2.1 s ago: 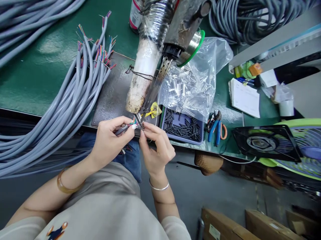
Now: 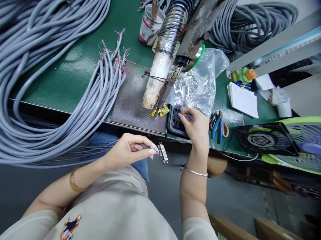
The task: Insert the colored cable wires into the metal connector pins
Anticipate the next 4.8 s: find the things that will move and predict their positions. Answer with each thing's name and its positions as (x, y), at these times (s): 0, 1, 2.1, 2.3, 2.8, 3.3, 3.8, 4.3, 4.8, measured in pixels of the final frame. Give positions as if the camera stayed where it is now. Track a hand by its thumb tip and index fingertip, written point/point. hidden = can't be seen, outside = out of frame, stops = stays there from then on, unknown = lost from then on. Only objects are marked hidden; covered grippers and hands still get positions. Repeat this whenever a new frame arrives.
gray cable with metal connector: (152, 151) (150, 138) (146, 134) (144, 132) (145, 129) (146, 132) (145, 123) (146, 119) (146, 119)
thin solder wire strand: hidden (175, 114) (176, 121) (178, 121) (178, 122) (173, 118) (173, 113) (173, 108) (173, 108)
small black heat-shrink sleeve: (180, 114) (162, 132) (153, 133) hidden hidden hidden hidden hidden hidden
left hand: (157, 154)/(155, 151) (154, 141)/(150, 142) (153, 134)/(145, 137) (151, 130)/(143, 133) (149, 127)/(141, 130) (151, 134)/(146, 135) (149, 123)/(146, 127) (149, 119)/(145, 122) (150, 120)/(146, 122)
right hand: (179, 115)/(179, 116) (164, 129)/(161, 134) (159, 137)/(155, 133) (165, 141)/(162, 136) (173, 145)/(182, 137) (158, 134)/(158, 135) (157, 129)/(159, 135) (158, 126)/(160, 130) (157, 124)/(158, 128)

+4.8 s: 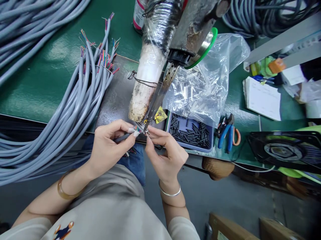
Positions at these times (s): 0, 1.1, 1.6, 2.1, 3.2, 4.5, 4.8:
gray cable with metal connector: (133, 132) (132, 132) (133, 140) (135, 155) (126, 166) (125, 160) (126, 161)
thin solder wire strand: (167, 119) (167, 120) (165, 125) (162, 125) (161, 133) (162, 134) (162, 131)
left hand: (138, 132)/(133, 135) (136, 133)/(133, 136) (137, 142)/(134, 142) (140, 159)/(136, 157) (131, 170)/(129, 167) (130, 172)/(126, 160) (131, 168)/(127, 165)
right hand: (147, 138)/(147, 144) (143, 136)/(145, 142) (147, 146)/(147, 151) (145, 148)/(150, 154) (152, 150)/(151, 152) (141, 153)/(144, 159) (142, 151)/(144, 157)

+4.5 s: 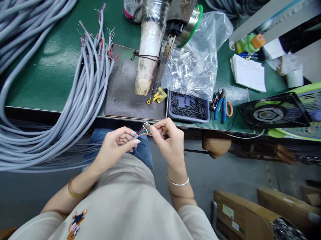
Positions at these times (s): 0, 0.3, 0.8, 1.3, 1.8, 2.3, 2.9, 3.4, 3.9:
left hand: (144, 143)/(137, 136) (144, 139)/(139, 140) (143, 136)/(139, 143) (144, 138)/(140, 145) (142, 139)/(139, 146) (138, 141)/(136, 142) (137, 142)/(136, 144) (137, 141)/(137, 142) (137, 143)/(139, 144)
right hand: (150, 126)/(153, 132) (150, 125)/(153, 130) (150, 130)/(154, 136) (148, 126)/(152, 131) (148, 129)/(153, 133) (160, 128)/(163, 134) (148, 128)/(151, 133) (156, 128)/(158, 132) (145, 131)/(146, 137)

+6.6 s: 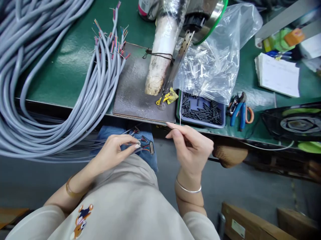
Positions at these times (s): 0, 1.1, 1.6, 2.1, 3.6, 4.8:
gray cable with metal connector: (139, 146) (132, 148) hidden hidden hidden hidden
gray cable with loose colored wire ends: hidden (142, 110) (158, 131) (147, 127) (146, 124) (144, 123)
thin solder wire strand: (181, 111) (204, 121) (191, 112) (176, 104) (175, 107) (172, 108)
left hand: (140, 144)/(140, 147) (137, 114)/(133, 112) (163, 138)/(160, 134) (152, 131)/(150, 130) (151, 124)/(146, 128) (152, 122)/(147, 125)
right hand: (171, 130)/(164, 124) (194, 142)/(191, 132) (183, 129)/(175, 129) (154, 123)/(151, 125) (157, 125)/(154, 124) (152, 128)/(151, 129)

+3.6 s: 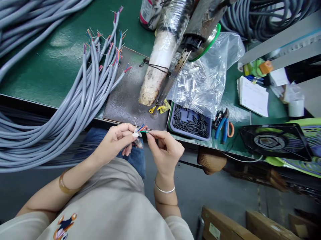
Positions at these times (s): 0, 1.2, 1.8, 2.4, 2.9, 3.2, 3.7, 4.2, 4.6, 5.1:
gray cable with loose colored wire ends: (137, 133) (136, 131) (138, 135) (140, 137) (141, 137) (141, 138) (143, 140) (141, 136) (143, 137) (145, 143)
left hand: (143, 134)/(137, 137) (143, 132)/(138, 134) (145, 138)/(139, 139) (146, 141)/(144, 140) (142, 140)/(144, 140) (143, 140)/(144, 140) (146, 144)/(145, 145) (149, 138)/(148, 138) (149, 140)/(146, 137) (147, 143)/(146, 144)
right hand: (148, 134)/(146, 133) (143, 137)/(142, 138) (145, 135)/(144, 136) (147, 135)/(146, 136) (147, 137)/(147, 139) (149, 135)/(148, 137) (148, 137)/(146, 136) (146, 140)/(145, 139) (148, 137)/(147, 138) (151, 137)/(149, 143)

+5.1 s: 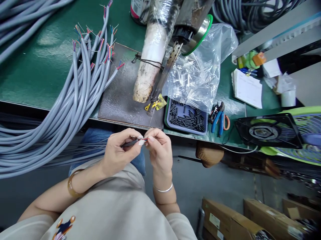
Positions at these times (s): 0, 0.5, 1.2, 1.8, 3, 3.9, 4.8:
gray cable with loose colored wire ends: (142, 141) (136, 133) (136, 132) (135, 134) (138, 137) (136, 137) (136, 144)
thin solder wire strand: (162, 117) (161, 117) (161, 113) (158, 112) (160, 117) (164, 121) (160, 122)
left hand: (143, 141)/(142, 142) (141, 132)/(136, 133) (140, 133)/(136, 133) (142, 134)/(136, 136) (147, 140)/(139, 138) (145, 138)/(137, 139) (149, 150)/(141, 149)
right hand: (147, 134)/(146, 141) (148, 138)/(145, 128) (147, 136)/(145, 126) (141, 135)/(140, 140) (147, 136)/(146, 142) (147, 141)/(141, 132) (144, 146)/(136, 144)

